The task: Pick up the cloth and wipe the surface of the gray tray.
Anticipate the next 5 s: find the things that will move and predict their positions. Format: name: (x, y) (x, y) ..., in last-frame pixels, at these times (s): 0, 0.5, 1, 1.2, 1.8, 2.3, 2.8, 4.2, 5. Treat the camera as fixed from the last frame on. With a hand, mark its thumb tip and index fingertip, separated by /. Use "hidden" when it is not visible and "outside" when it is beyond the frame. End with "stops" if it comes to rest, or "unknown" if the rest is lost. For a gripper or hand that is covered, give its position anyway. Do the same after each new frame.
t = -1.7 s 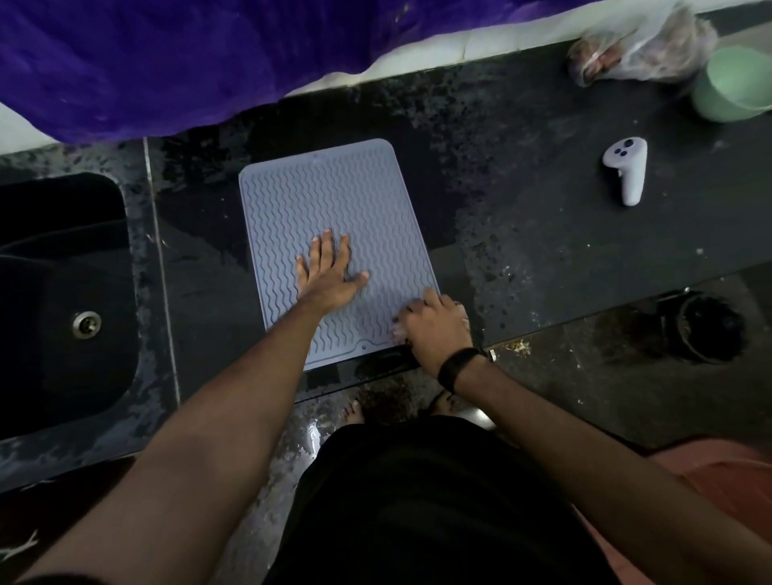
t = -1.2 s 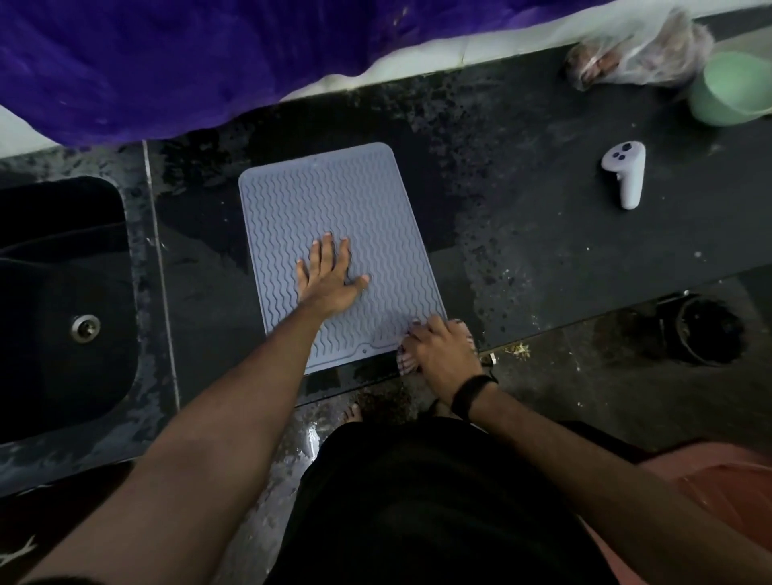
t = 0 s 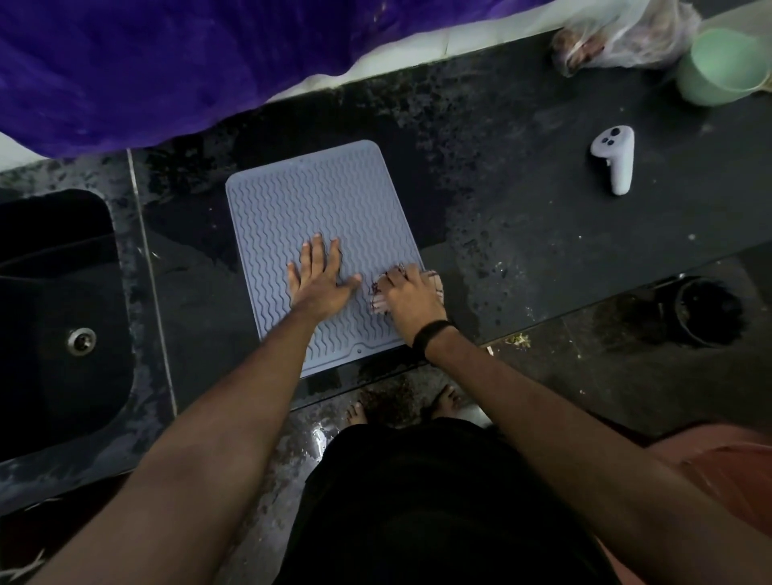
pink checkered cloth: (398, 292) (374, 270) (409, 329) (379, 309) (395, 325) (409, 308) (382, 236) (375, 279) (362, 277)
left hand: (359, 275)/(334, 239) (353, 281)/(333, 240) (353, 271)/(333, 239) (354, 271)/(334, 240) (354, 271)/(334, 241) (355, 270)/(334, 239) (353, 273)/(334, 240) (342, 263)/(325, 233) (330, 257)/(317, 229)
right hand: (394, 294)/(387, 281) (387, 273)/(373, 255) (412, 335)/(397, 320) (382, 322)/(374, 298) (405, 334)/(394, 316) (418, 313)/(402, 297) (401, 244)/(386, 224) (383, 285)/(371, 265) (368, 277)/(363, 265)

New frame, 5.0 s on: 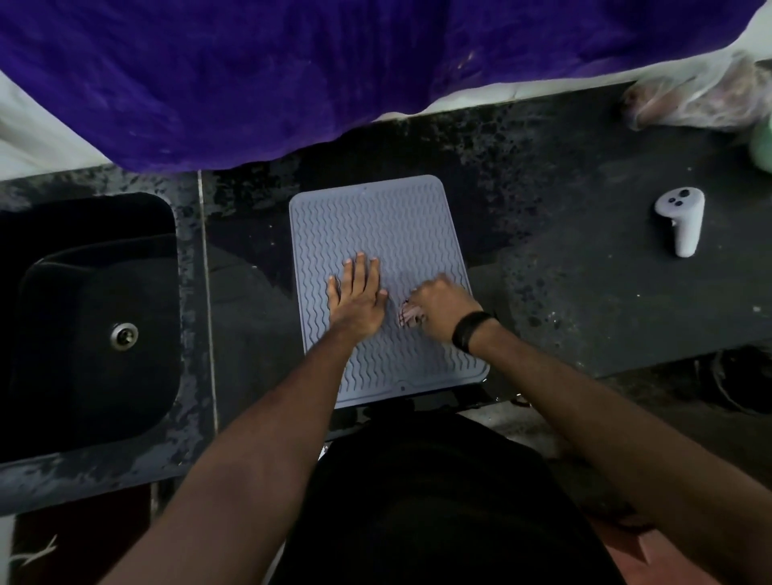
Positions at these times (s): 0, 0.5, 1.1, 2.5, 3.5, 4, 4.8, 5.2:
pink checkered cloth: (415, 312) (400, 267) (414, 249) (443, 247) (430, 233) (374, 210) (329, 204) (433, 189)
right hand: (422, 314)/(416, 300) (408, 277)/(397, 250) (424, 259)/(417, 234) (457, 258)/(448, 236) (445, 241)/(438, 223) (379, 211)/(369, 190) (337, 197)/(334, 188) (438, 193)/(439, 173)

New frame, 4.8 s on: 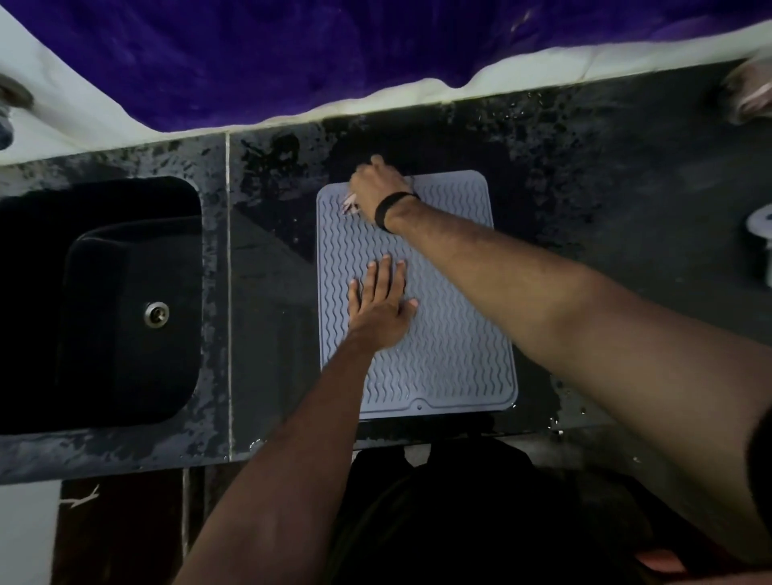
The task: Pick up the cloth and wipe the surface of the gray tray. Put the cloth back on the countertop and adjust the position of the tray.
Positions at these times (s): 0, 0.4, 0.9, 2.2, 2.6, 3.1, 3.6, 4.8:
pink checkered cloth: (357, 200) (474, 188) (471, 263) (438, 276) (436, 262) (316, 233) (258, 169) (267, 173)
left hand: (412, 297)/(398, 258) (412, 297)/(398, 259) (412, 297)/(398, 259) (413, 297)/(399, 260) (411, 298)/(397, 258) (302, 284)/(277, 250) (254, 285)/(230, 255) (338, 314)/(339, 322)
right hand: (366, 194)/(364, 183) (478, 194)/(482, 169) (479, 274)/(478, 255) (449, 288)/(436, 265) (433, 261)/(434, 252) (313, 226)/(312, 230) (256, 205)/(251, 177) (477, 298)/(480, 302)

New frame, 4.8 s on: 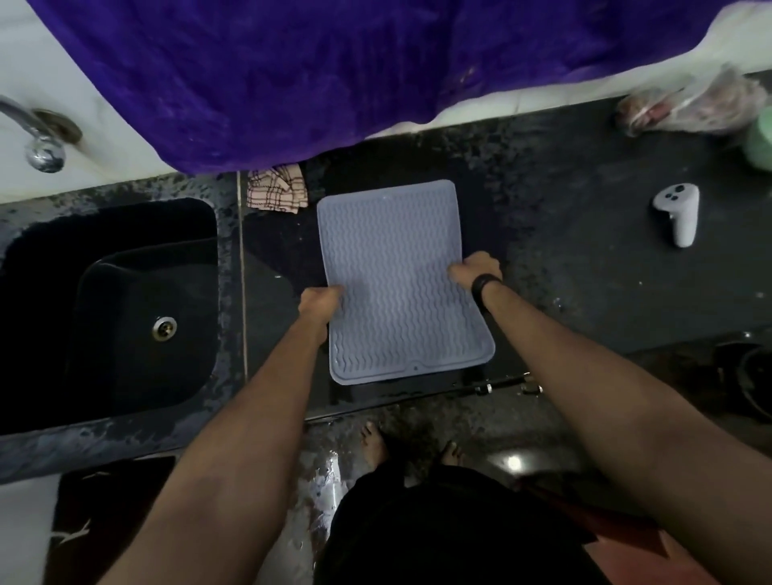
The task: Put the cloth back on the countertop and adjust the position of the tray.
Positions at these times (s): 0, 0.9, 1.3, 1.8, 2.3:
gray ribbed silicone tray: (398, 281) (342, 297) (326, 310) stops
left hand: (341, 292)/(342, 298) (251, 303)/(259, 288) (249, 325)/(258, 327) (254, 330)/(258, 329) (253, 331)/(249, 322)
right hand: (455, 268)/(458, 274) (407, 244)/(394, 230) (384, 274)/(379, 263) (391, 281)/(396, 270) (394, 295)/(405, 278)

